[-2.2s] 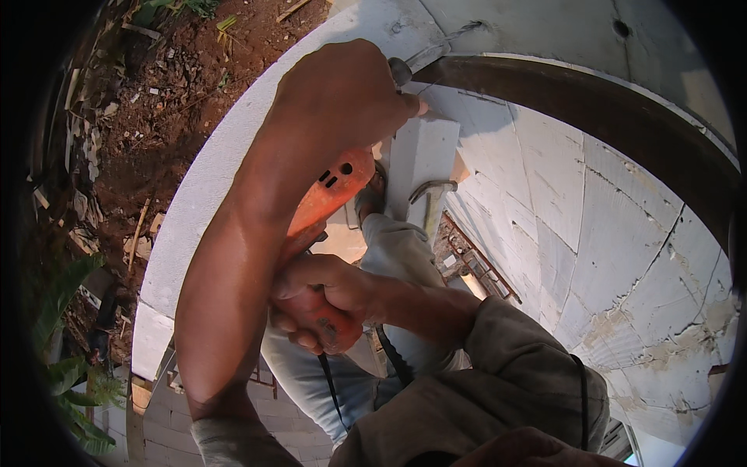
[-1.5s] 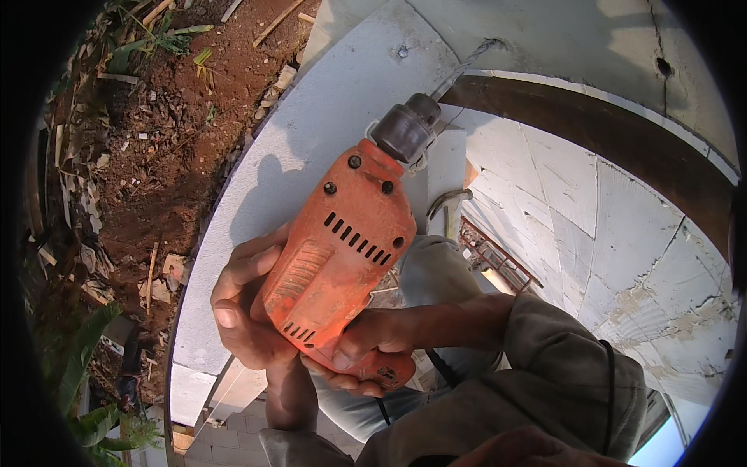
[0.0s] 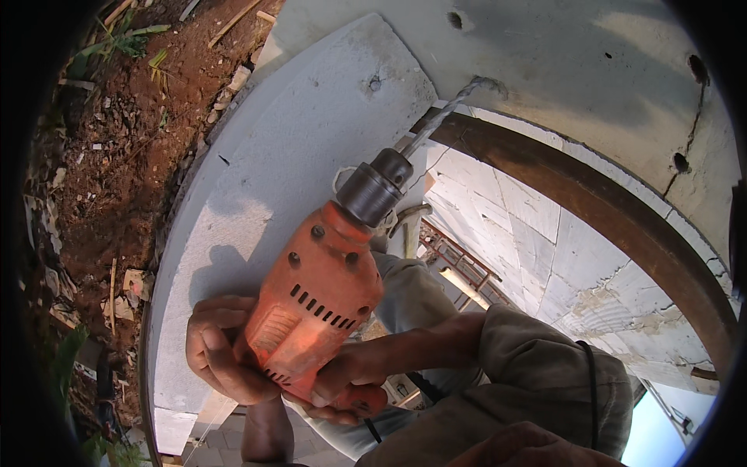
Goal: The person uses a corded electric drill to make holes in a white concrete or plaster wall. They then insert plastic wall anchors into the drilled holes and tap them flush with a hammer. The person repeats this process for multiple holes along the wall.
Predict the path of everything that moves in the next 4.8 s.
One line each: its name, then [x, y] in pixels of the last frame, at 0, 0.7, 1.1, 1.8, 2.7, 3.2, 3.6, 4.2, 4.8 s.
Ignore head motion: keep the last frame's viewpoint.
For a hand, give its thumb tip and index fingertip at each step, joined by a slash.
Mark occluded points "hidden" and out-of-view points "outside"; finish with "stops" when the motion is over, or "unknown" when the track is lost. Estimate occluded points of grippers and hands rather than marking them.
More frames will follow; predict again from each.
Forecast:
orange corded electric drill: [320, 292] [316, 292] [318, 287] [303, 377] [300, 380] [303, 247] [313, 231] [319, 230] [296, 239]
left hand: [201, 330]/[238, 318] [201, 325]/[233, 318] [206, 326]/[237, 316] [262, 410]/[259, 371] [316, 391]/[288, 371] [325, 254]/[291, 246] [332, 237]/[304, 226] [332, 234]/[314, 218] [315, 249]/[288, 225]
right hand: [318, 402]/[321, 412] [320, 401]/[315, 412] [323, 400]/[316, 406] [320, 431]/[303, 445] [327, 400]/[336, 375] [385, 232]/[417, 221] [390, 234]/[419, 225] stops

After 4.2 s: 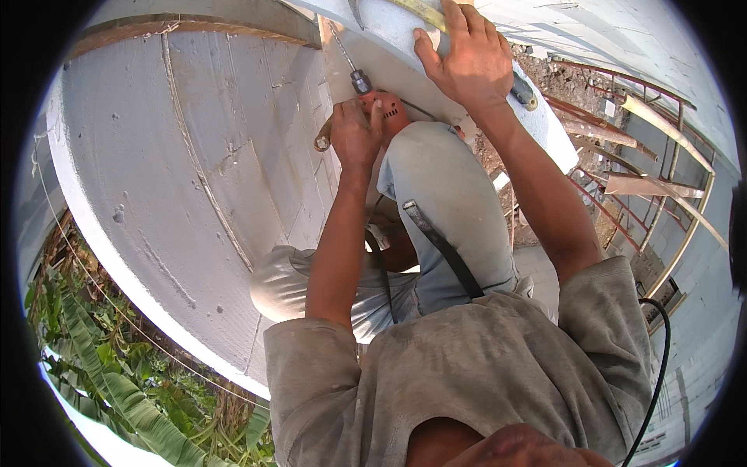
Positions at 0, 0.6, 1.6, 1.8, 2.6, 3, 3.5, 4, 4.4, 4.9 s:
orange corded electric drill: [381, 112] [367, 140] [381, 145] stops
short dark metal anchor pin: hidden hidden hidden hidden [416, 354] [416, 354] [405, 349] [393, 342] [382, 337] [350, 339]
left hand: [392, 105]/[359, 104] [392, 136]/[342, 132] [420, 121]/[419, 121] [421, 110]/[418, 112] [396, 321]/[400, 318] [432, 310]/[438, 308] [431, 320]/[436, 318] [401, 334]/[400, 335] [375, 353]/[377, 356] [285, 356]/[279, 362]
right hand: [425, 39]/[452, 3] [425, 36]/[449, 1] [428, 17]/outside [428, 19]/outside outside outside outside outside outside [432, 12]/outside

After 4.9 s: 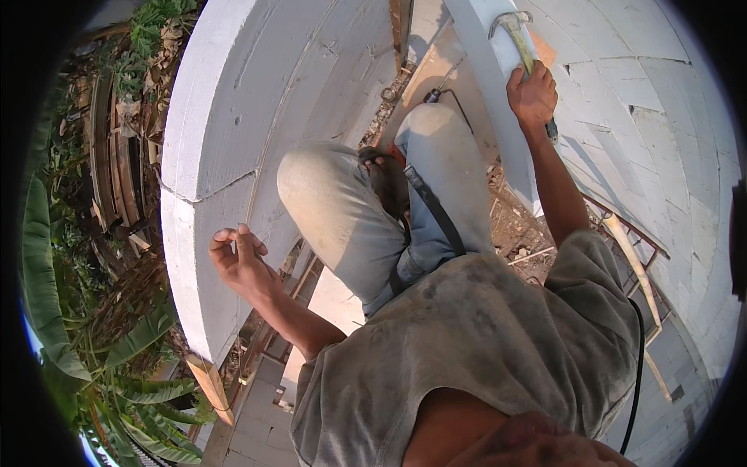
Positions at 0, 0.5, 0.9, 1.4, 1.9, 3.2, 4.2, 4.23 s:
claw hammer with yellowish handle: [522, 49] [522, 49] [522, 49] [522, 49] [517, 54] outside outside outside
short dark metal anchor pin: [298, 267] [282, 143] hidden hidden hidden hidden hidden hidden
left hand: [240, 229]/[228, 232] [273, 128]/[277, 115] outside unknown
right hand: [518, 67]/[533, 67] [514, 67]/[529, 64] [512, 67]/[527, 65] [516, 74]/[531, 70] [516, 82]/[533, 76] outside outside outside

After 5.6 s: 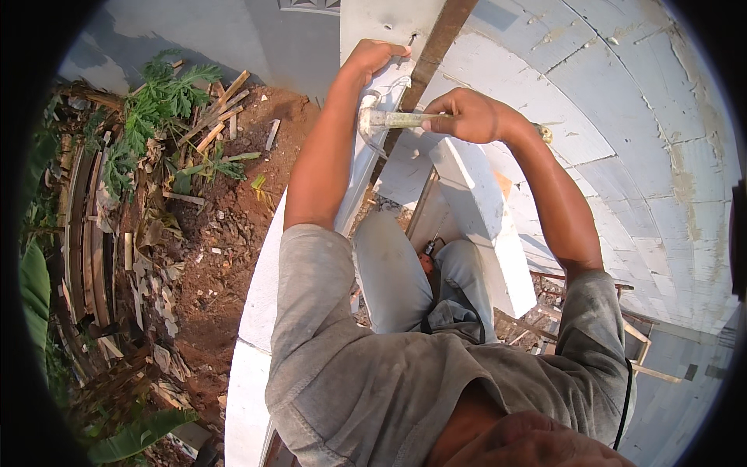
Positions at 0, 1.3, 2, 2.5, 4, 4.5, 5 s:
claw hammer with yellowish handle: [400, 120] [399, 119] [393, 111] [411, 90] [408, 84] [518, 235] [519, 282]
short dark metal anchor pin: [411, 42] [409, 42] [406, 42] [407, 42] [409, 39] [405, 43] outside
left hand: [408, 49]/[404, 54] [408, 53]/[401, 56] [409, 53]/[403, 60] [400, 43]/[402, 55] [394, 39]/[404, 52] [402, 51]/[390, 66] [360, 6]/[350, 28]
right hand: [425, 120]/[430, 122] [424, 118]/[434, 125] [419, 124]/[431, 127] [423, 115]/[432, 120] [417, 118]/[421, 126] [509, 247]/[506, 256] [501, 279]/[500, 284]

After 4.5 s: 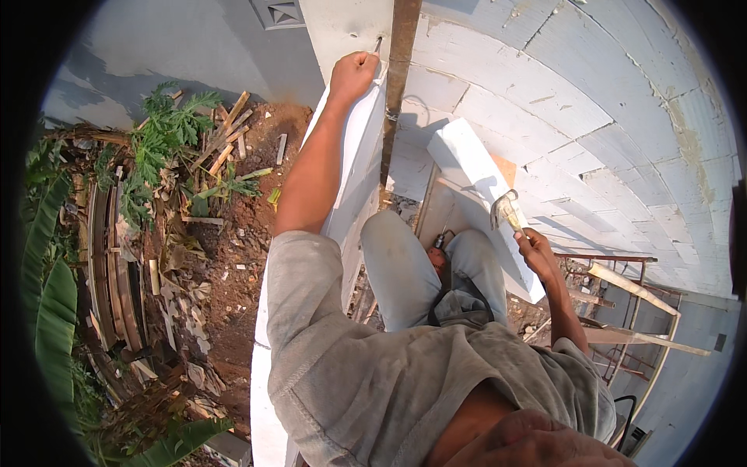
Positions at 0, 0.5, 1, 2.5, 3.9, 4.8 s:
orange corded electric drill: [437, 257] [437, 257] [437, 257] [416, 203] [345, 135] [339, 128]
claw hammer with yellowish handle: [512, 219] [519, 261] [513, 222] [521, 230] stops
short dark metal anchor pin: [378, 47] [317, 9] [429, 226] hidden hidden hidden
left hand: [377, 55]/[368, 71] [318, 24]/[315, 47] [426, 240]/[421, 243] [420, 211]/[384, 185] [363, 131]/[333, 130] [292, 136]/[316, 124]
right hand: [515, 233]/[514, 242] [513, 266]/[513, 271] [498, 227]/[509, 206] [492, 230]/[510, 202] [365, 195]/[366, 161] [363, 189]/[365, 172]

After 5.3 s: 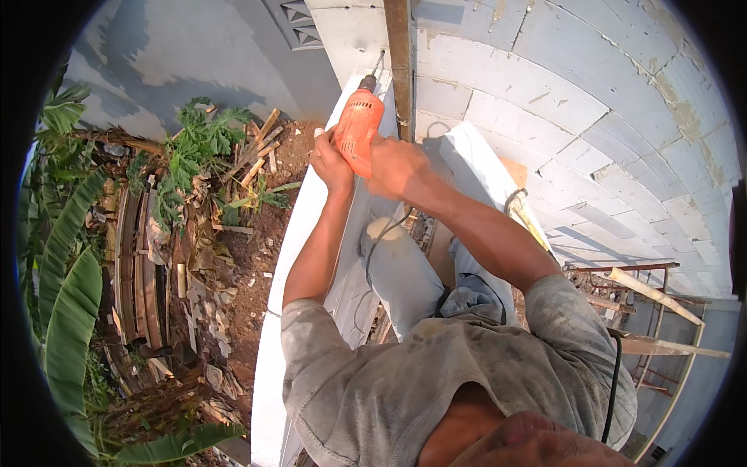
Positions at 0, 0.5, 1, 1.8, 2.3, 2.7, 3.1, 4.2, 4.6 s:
left hand: [321, 132]/[343, 124] [321, 141]/[340, 129] [319, 147]/[336, 134] [319, 147]/[337, 135] [373, 94]/[354, 107] [381, 100]/[367, 104] [318, 94]/[329, 108] [319, 143]/[332, 138] [322, 143]/[333, 138]
right hand: [381, 176]/[383, 157] [379, 185]/[383, 165] [377, 190]/[381, 167] [377, 193]/[383, 170] [373, 189]/[379, 169] [378, 188]/[382, 162] [386, 180]/[388, 161] [376, 197]/[384, 170] [377, 197]/[386, 169]

